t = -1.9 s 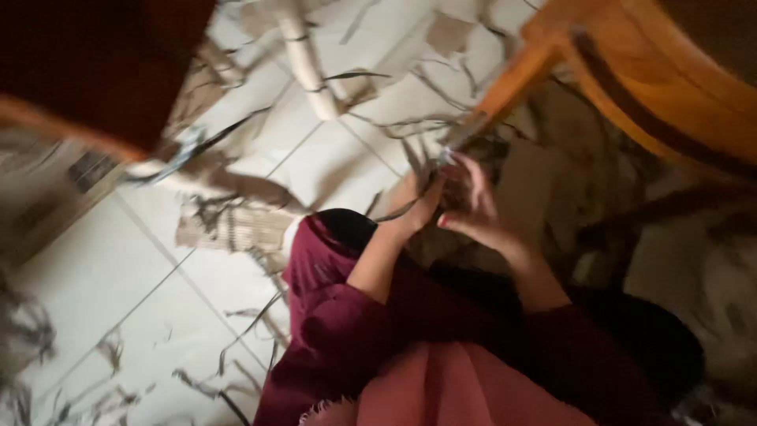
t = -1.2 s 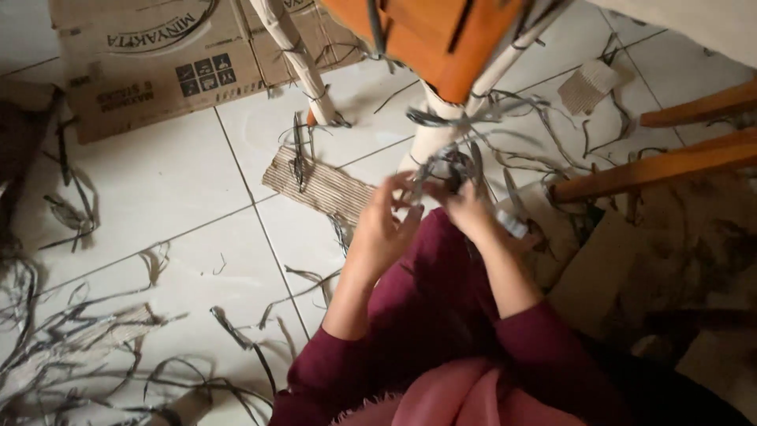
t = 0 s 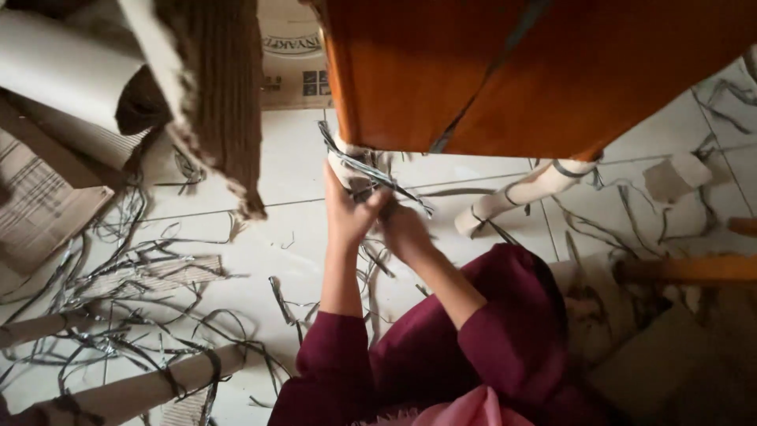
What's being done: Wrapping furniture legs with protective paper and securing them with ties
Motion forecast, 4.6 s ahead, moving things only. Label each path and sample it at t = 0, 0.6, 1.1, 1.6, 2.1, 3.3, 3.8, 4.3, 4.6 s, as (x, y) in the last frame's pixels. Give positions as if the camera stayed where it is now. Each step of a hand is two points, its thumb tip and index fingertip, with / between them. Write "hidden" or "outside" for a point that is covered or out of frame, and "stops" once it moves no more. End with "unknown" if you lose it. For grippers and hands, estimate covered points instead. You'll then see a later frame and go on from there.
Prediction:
wooden chair with paper-wrapped legs: (485, 71) (436, 91) (376, 96) (336, 67) (333, 107) (418, 86) stops
round-seated wooden chair: (698, 260) (698, 260) (698, 260) (698, 260) (698, 260) outside outside outside (705, 157)
bunch of dark plastic ties: (384, 189) (504, 214) (412, 242) (356, 220) (423, 245) outside outside (694, 313) (660, 281)
left hand: (386, 187)/(340, 148) (507, 209)/(501, 192) (431, 216)/(421, 200) (361, 197)/(348, 183) (440, 274)/(398, 261) (722, 278)/(738, 248) (681, 260)/(690, 211) (575, 190)/(569, 146) (547, 176)/(531, 132)
right hand: (372, 221)/(383, 216) (492, 211)/(501, 216) (422, 237)/(425, 241) (362, 219)/(369, 216) (446, 242)/(439, 223) outside outside (691, 320)/(726, 351) (667, 279)/(688, 282)

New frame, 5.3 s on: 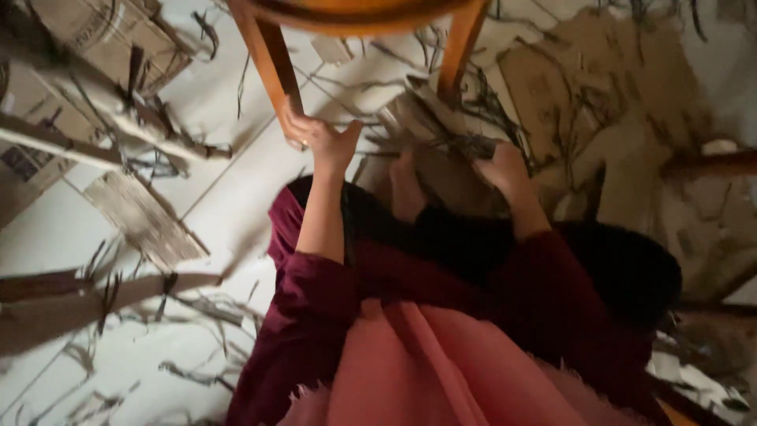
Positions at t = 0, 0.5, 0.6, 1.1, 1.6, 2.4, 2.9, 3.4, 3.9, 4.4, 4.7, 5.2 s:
bunch of dark plastic ties: (471, 147) (456, 164) (452, 167) (450, 174) (442, 151) (465, 140) (472, 138) (439, 151) (442, 158) (433, 143) (422, 150) (394, 145)
long corrugated paper strip: (435, 148) (429, 132) (414, 138) (402, 173) (339, 145) (427, 252) stops
short torn corrugated paper piece: hidden hidden hidden hidden hidden (409, 145) (415, 145) (396, 135) (401, 142) (395, 135) (396, 139) (371, 129)
left hand: (356, 123)/(291, 97) (402, 184)/(397, 152) (384, 197)/(358, 170) (382, 194)/(364, 174) (315, 171)/(317, 161) (395, 190)/(399, 159) (396, 152)/(400, 147) (370, 133)/(371, 127) (376, 137)/(382, 131) (367, 128)/(372, 122) (368, 128)/(373, 124) (330, 110)/(342, 106)
right hand: (475, 157)/(484, 158) (459, 163)/(471, 166) (445, 167)/(469, 161) (427, 154)/(440, 177) (425, 159)/(431, 168) (460, 160)/(469, 161) (462, 156)/(466, 160) (415, 173)/(424, 166) (421, 175)/(429, 170) (421, 167)/(434, 172) (404, 166)/(415, 158) (385, 163)/(397, 163)

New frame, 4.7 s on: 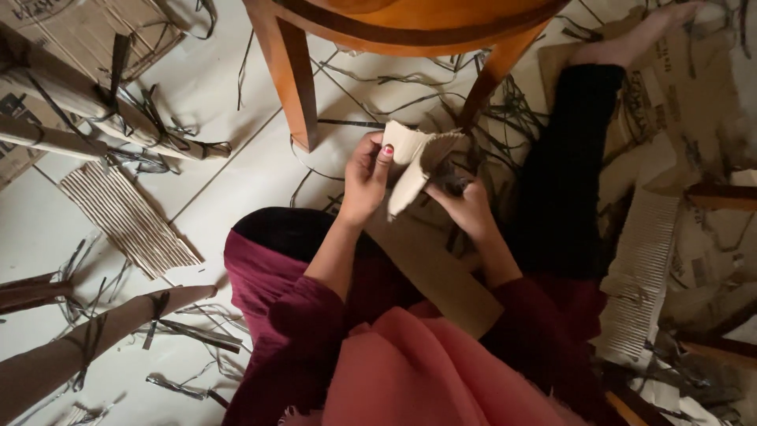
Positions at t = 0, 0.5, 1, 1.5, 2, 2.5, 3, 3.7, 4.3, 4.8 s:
bunch of dark plastic ties: (452, 180) (417, 171) (374, 165) (281, 134) (344, 153) (362, 153) (347, 157) stops
short torn corrugated paper piece: (418, 157) (391, 146) (365, 135) (349, 144) (300, 74) (307, 76) stops
single dark plastic tie: hidden hidden hidden hidden hidden hidden hidden (406, 143) (416, 138) (421, 152)
left hand: (389, 145)/(395, 140) (348, 124)/(361, 119) (317, 118)/(326, 107) (328, 139)/(307, 108) (290, 80)/(233, 55) (314, 82)/(271, 73) (316, 82)/(272, 73) (314, 84)/(278, 77) (309, 83)/(286, 81) (311, 84)/(289, 82)
right hand: (422, 182)/(433, 173) (401, 178)/(414, 179) (387, 182)/(396, 180) (382, 108)/(390, 144) (397, 170)/(416, 149) (415, 173)/(411, 160) (366, 178)/(362, 165) (411, 159)/(402, 129) (425, 141)/(423, 140) (428, 166)/(416, 131)

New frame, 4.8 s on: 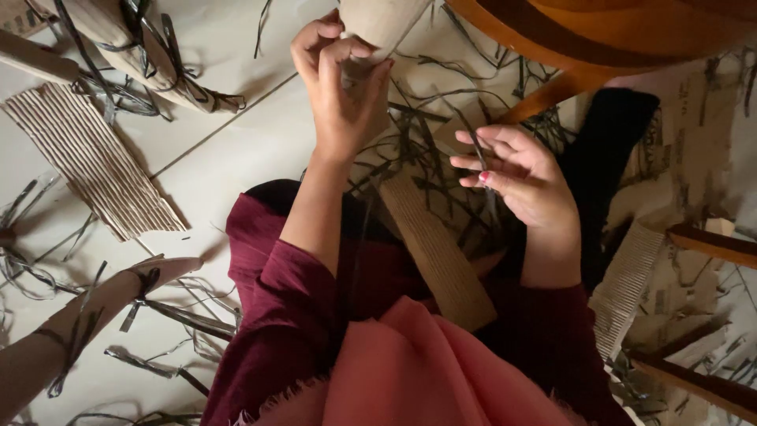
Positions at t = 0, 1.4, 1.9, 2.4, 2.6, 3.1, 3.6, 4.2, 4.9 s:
single dark plastic tie: (480, 160) (468, 110) (448, 105) (379, 100) (383, 99) (383, 84) (383, 82) (412, 95) (458, 81)
left hand: (381, 58)/(364, 51) (422, 121)/(399, 56) (378, 73)/(392, 65) (372, 68)/(394, 60) (377, 70)/(394, 62) (379, 75)/(389, 63) (376, 78)/(383, 67) (391, 85)/(391, 70) (364, 70)/(377, 66)
right hand: (485, 177)/(481, 136) (471, 125)/(466, 106) (524, 154)/(526, 158) (471, 156)/(460, 137) (426, 121)/(436, 95) (382, 99)/(384, 87) (381, 94)/(389, 78) (439, 106)/(433, 98) (503, 89)/(492, 85)

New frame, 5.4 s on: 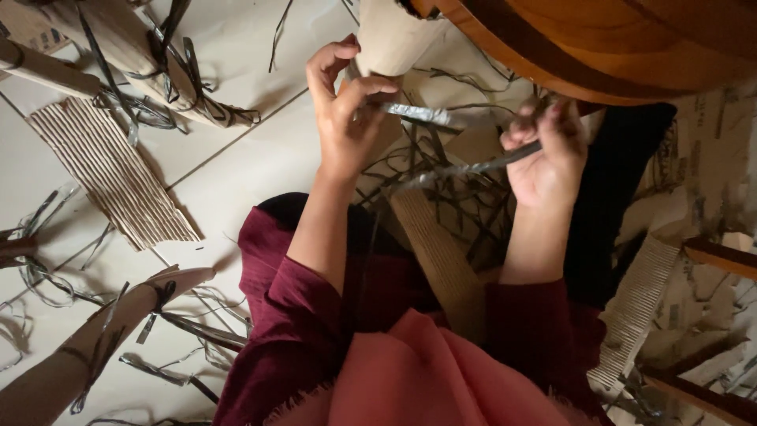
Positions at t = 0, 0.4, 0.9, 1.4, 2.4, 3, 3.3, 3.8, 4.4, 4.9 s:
short torn corrugated paper piece: (390, 62) (388, 61) (390, 60) (391, 60) (388, 63) (375, 77) stops
single dark plastic tie: (491, 121) (497, 118) (486, 131) (457, 122) (531, 103) (473, 85) (457, 56) (457, 69) (331, 27) (315, 22)
left hand: (390, 85)/(390, 87) (387, 86)/(391, 87) (390, 83)/(392, 90) (390, 81)/(393, 89) (382, 87)/(376, 81) (324, 75)/(326, 68) (313, 68)/(315, 56) (312, 68)/(314, 55) (304, 57)/(309, 29) (312, 46)/(293, 12)
right hand: (550, 116)/(547, 115) (522, 139)/(521, 126) (493, 137)/(507, 126) (462, 143)/(465, 121) (536, 112)/(535, 107) (473, 74)/(473, 81) (463, 58)/(465, 76) (484, 82)/(489, 103) (439, 56)/(443, 80) (428, 63)/(417, 53)

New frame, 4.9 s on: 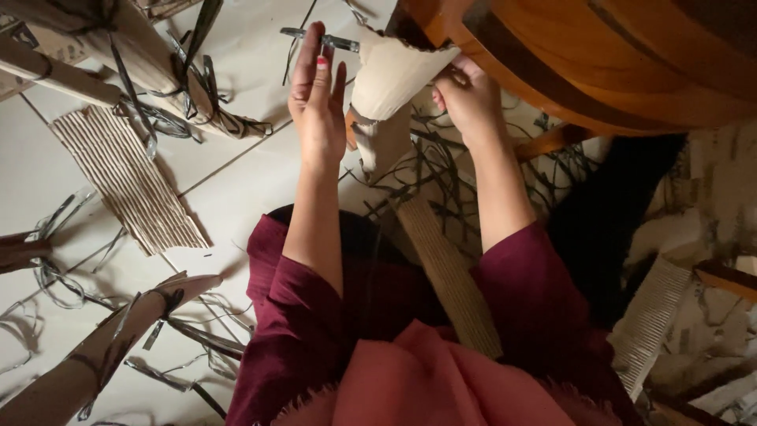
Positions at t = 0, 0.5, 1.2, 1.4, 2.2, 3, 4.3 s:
short torn corrugated paper piece: (388, 95) (388, 95) (395, 69) (383, 84) stops
single dark plastic tie: (331, 41) (318, 56) (381, 79) (396, 87) (473, 101) (499, 108) (474, 165)
left hand: (327, 65)/(311, 32) (299, 83)/(281, 49) (377, 139)/(378, 125) (420, 164)/(425, 149) (399, 262)/(417, 228) (358, 210)/(357, 188) (460, 144)/(455, 143)
right hand: (440, 83)/(430, 72) (448, 86)/(446, 86) (398, 70)/(428, 90) (443, 107)/(432, 118) (459, 84)/(463, 70) (485, 95)/(492, 74) (493, 138)/(493, 130)

